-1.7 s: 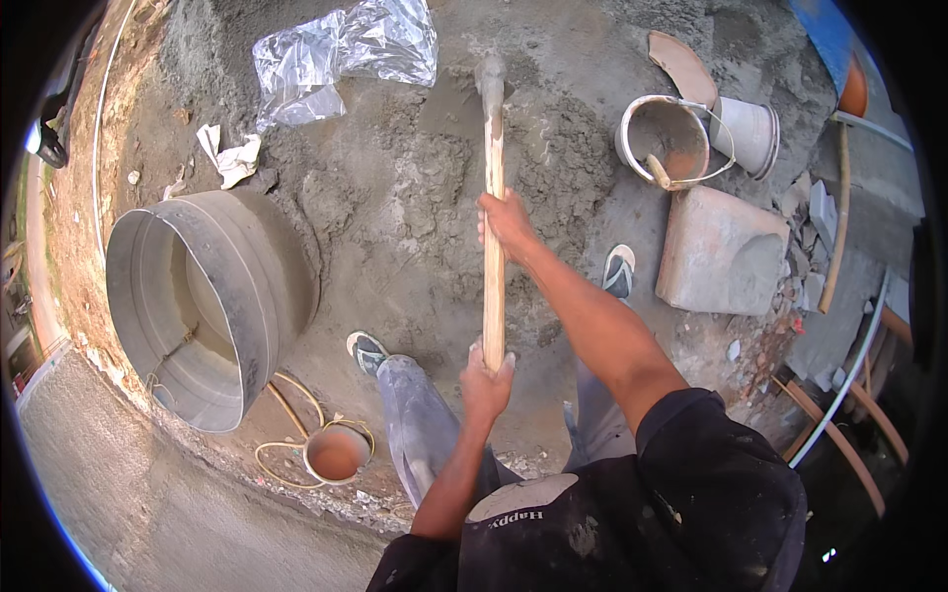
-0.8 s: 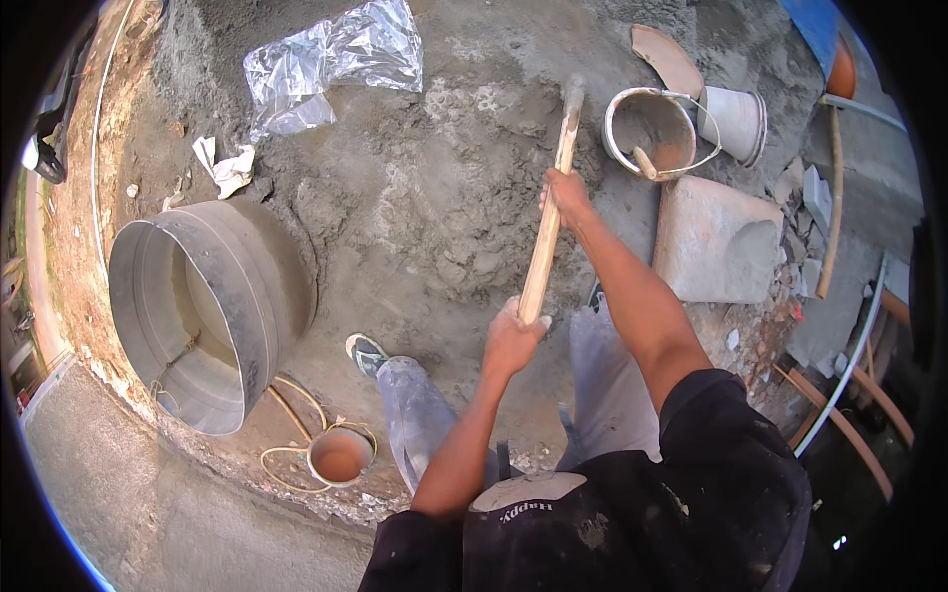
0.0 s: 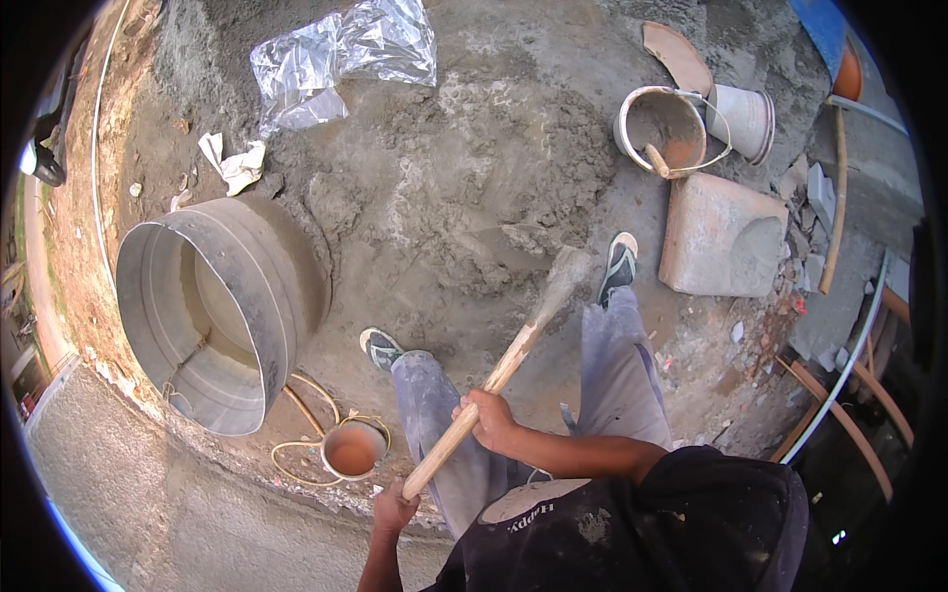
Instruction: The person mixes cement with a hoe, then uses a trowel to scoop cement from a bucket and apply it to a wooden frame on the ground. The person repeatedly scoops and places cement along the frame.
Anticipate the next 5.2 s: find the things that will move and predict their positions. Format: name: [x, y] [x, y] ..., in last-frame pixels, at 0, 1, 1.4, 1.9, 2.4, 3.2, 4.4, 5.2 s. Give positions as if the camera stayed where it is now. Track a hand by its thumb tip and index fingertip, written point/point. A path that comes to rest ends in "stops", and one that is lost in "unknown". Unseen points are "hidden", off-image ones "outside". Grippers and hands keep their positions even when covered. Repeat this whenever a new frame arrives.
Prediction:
long wooden-handled hoe: [511, 363] [495, 222] [486, 275] [478, 275] [480, 279] [478, 273] [479, 282] [567, 214]
cement-stained bucket with wire handle: [661, 132] [661, 132] [661, 132] [654, 125] [586, 80] [524, 89] stops
wooden-handled steel trowel: [653, 154] [653, 154] [653, 154] [653, 154] [653, 154] [536, 110] [724, 237] [724, 237]
left hand: [416, 495]/[407, 488] [511, 369]/[502, 355] [483, 417]/[478, 415] [473, 427]/[470, 425] [483, 424]/[476, 419] [482, 429]/[476, 420] [477, 427]/[473, 426] [646, 353]/[602, 282]
right hand: [465, 396]/[467, 398] [479, 232]/[484, 235] [587, 200]/[604, 203] [688, 110]/[691, 109] [609, 61]/[602, 53] [546, 130]/[541, 116] [598, 256]/[601, 257] [542, 172]/[548, 172]

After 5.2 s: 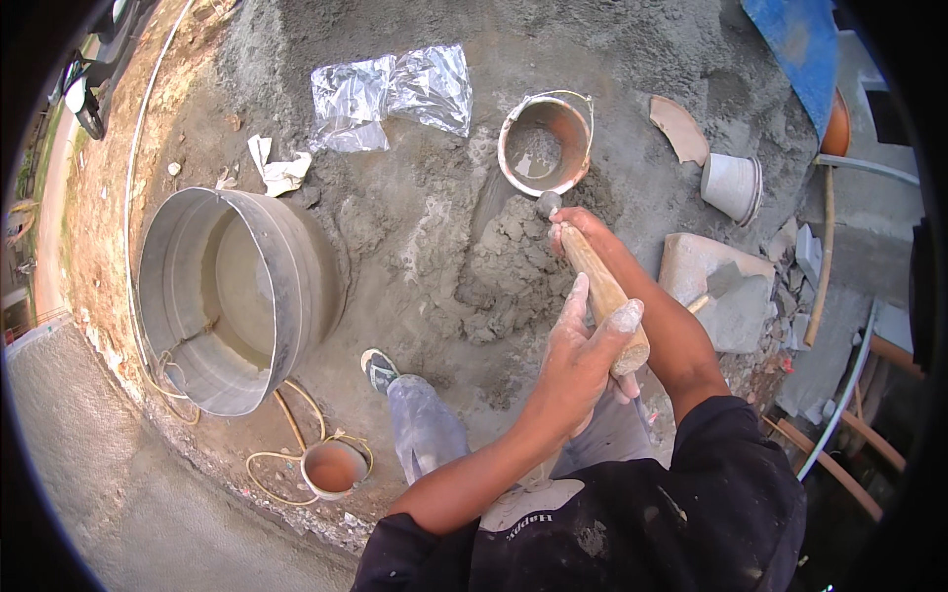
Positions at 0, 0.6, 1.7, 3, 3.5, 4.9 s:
long wooden-handled hoe: [570, 241] [553, 208] [470, 307] [571, 215] [559, 314] [463, 282]
left hand: [627, 312]/[595, 280] [498, 353]/[482, 329] [525, 403]/[517, 395] [505, 352]/[492, 330] [522, 416]/[504, 390] [494, 426]/[476, 422]
right hand: [552, 216]/[557, 216] [543, 197]/[544, 199] [459, 300]/[464, 301] [560, 209]/[563, 208] [554, 294]/[552, 299] [452, 280]/[458, 279]

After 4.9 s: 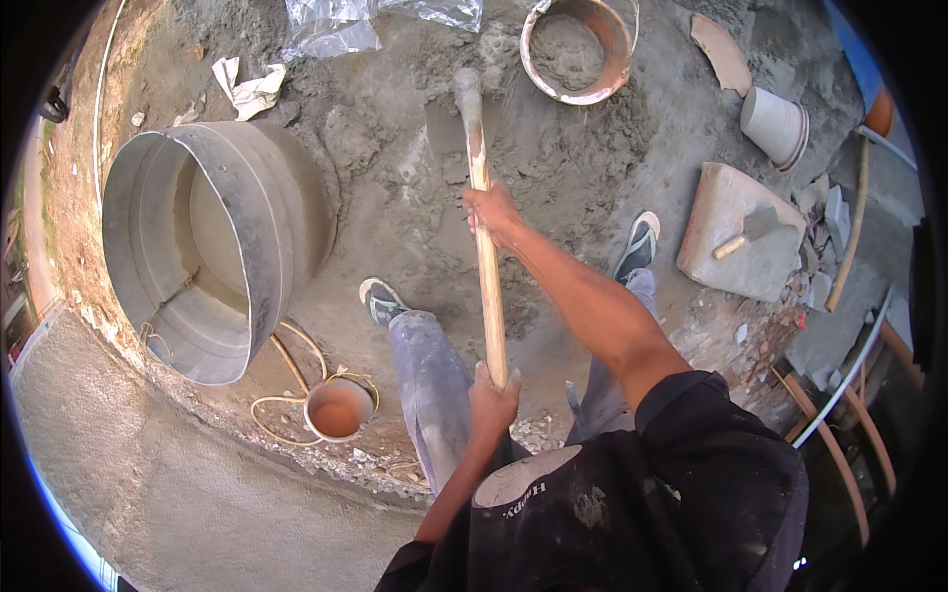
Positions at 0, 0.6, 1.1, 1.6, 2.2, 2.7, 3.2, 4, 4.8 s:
long wooden-handled hoe: [480, 200] [497, 269] [573, 246] [609, 138] [668, 214] [563, 307] [647, 233] [616, 147] [647, 249]
left hand: [516, 374]/[495, 368] [538, 404]/[527, 398] [665, 377]/[597, 319] [533, 328]/[512, 297] [564, 360]/[551, 325] [601, 405]/[561, 362] [631, 426]/[585, 327] [531, 312]/[514, 288] [492, 370]/[468, 337]
right hand: [465, 197]/[472, 196] [481, 268]/[487, 272] [541, 227]/[544, 225] [585, 137]/[588, 139] [661, 199]/[662, 198] [537, 285]/[541, 288] [608, 187]/[608, 189] [595, 131]/[595, 136] [538, 226]/[527, 233]

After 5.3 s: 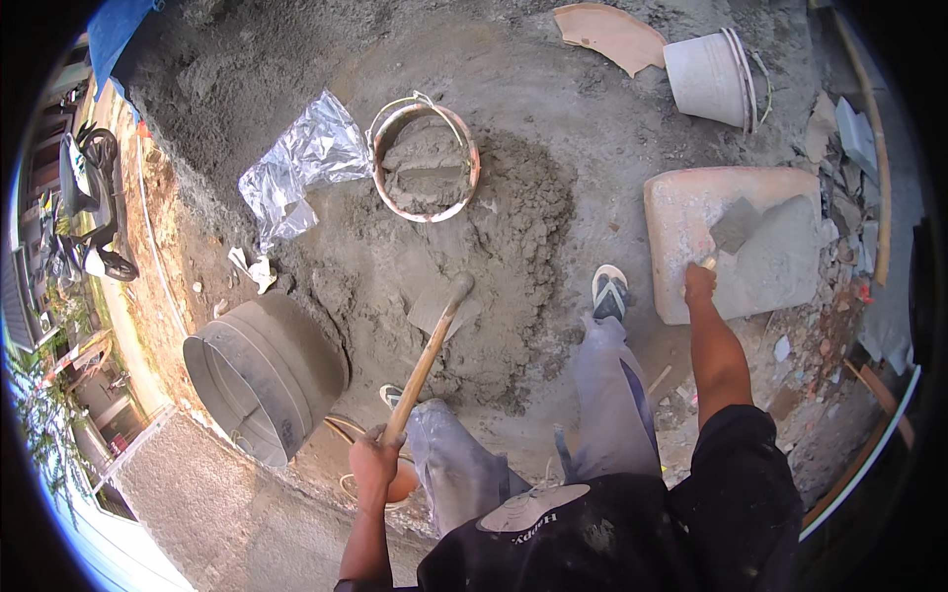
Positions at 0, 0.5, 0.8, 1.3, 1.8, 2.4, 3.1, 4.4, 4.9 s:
long wooden-handled hoe: [431, 346] [432, 338] [421, 342] [402, 375] [389, 386] [447, 398] [516, 459] hidden hidden
cement-stained bucket with wire handle: [425, 163] [425, 163] [425, 163] [427, 170] [510, 304] [635, 439] [740, 457] [797, 429] [791, 426]
wooden-handled steel trowel: [720, 247] [545, 167] [408, 76] [378, 176] [445, 289] [726, 522] [796, 527] [826, 489] [820, 487]
left hand: [403, 436]/[385, 426] [448, 425]/[426, 418] [445, 424]/[429, 421] [445, 413]/[442, 411] [420, 392]/[417, 390] [379, 367]/[360, 363] [553, 515]/[542, 497] [856, 457]/[849, 453] [876, 356]/[871, 347]
right hand: [689, 261]/[706, 275] [548, 211]/[556, 211] [416, 110]/[430, 86] [420, 188]/[433, 177] [507, 316]/[517, 313] [652, 487]/[653, 482] [758, 495]/[753, 493] [802, 464]/[800, 464] [795, 463]/[792, 464]

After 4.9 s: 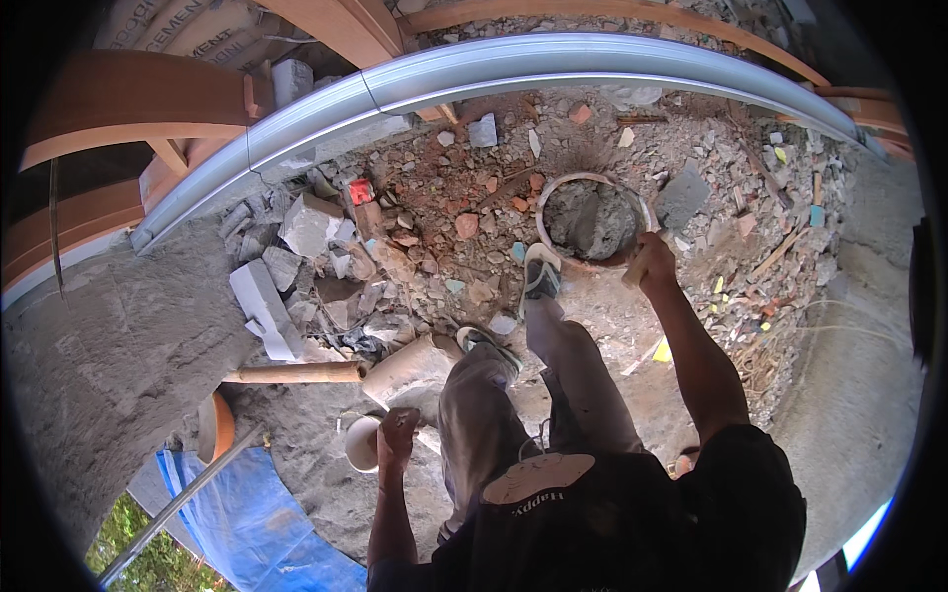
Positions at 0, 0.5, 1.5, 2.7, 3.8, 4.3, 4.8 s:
cement-stained bucket with wire handle: [592, 221] [600, 188] [607, 186] stops
wooden-handled steel trowel: [667, 222] [673, 160] [646, 222] [617, 212] [623, 208] [524, 249] [438, 162]
left hand: [420, 417]/[420, 419] [451, 442]/[436, 428] [422, 240]/[379, 225] [424, 232]/[388, 218] [259, 258]/[248, 259] [278, 357]/[262, 378] [282, 364]/[277, 372]
right hand: [639, 232]/[641, 236] [654, 184]/[653, 187] [641, 249]/[656, 246] [617, 229]/[624, 229] [616, 217]/[612, 223] [522, 264]/[524, 262] [441, 159]/[431, 166]

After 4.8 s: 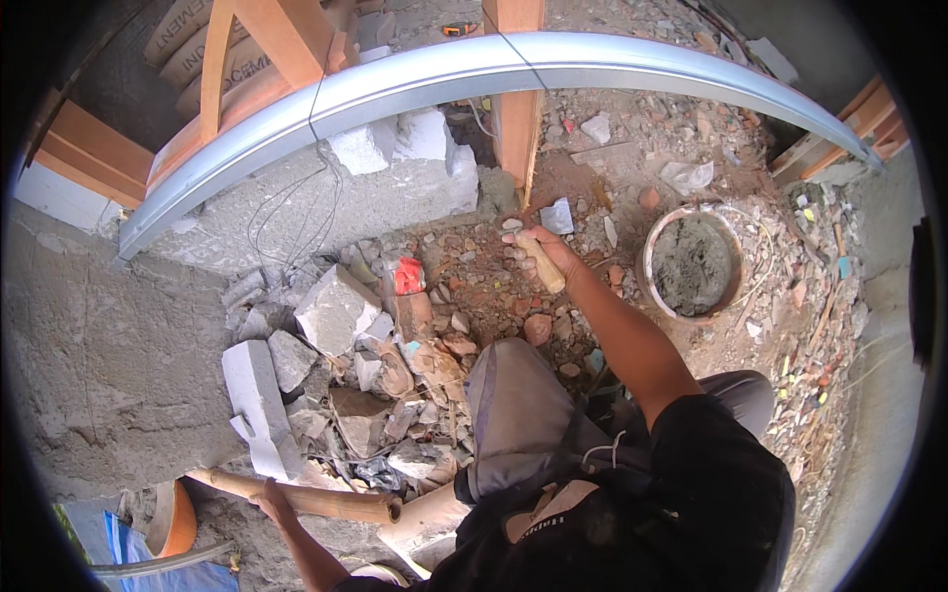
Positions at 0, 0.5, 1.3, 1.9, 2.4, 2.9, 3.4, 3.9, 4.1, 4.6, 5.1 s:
wooden-handled steel trowel: [521, 237] [522, 262] [509, 237] [521, 233] [518, 222] [542, 261] [551, 251] [711, 258] [748, 267] [706, 302] [704, 325]
left hand: [269, 475]/[260, 484] [270, 480]/[258, 489] [268, 439]/[236, 444] [352, 309]/[325, 279] [348, 304]/[325, 275] stops
right hand: [526, 232]/[511, 242] [536, 266]/[524, 278] [524, 238]/[520, 248] [526, 246]/[530, 249] [519, 224]/[518, 232] [541, 269]/[545, 259] [544, 254]/[556, 245] [729, 303]/[737, 281] [758, 298]/[761, 293] [705, 293]/[703, 303] [692, 326]/[692, 322]

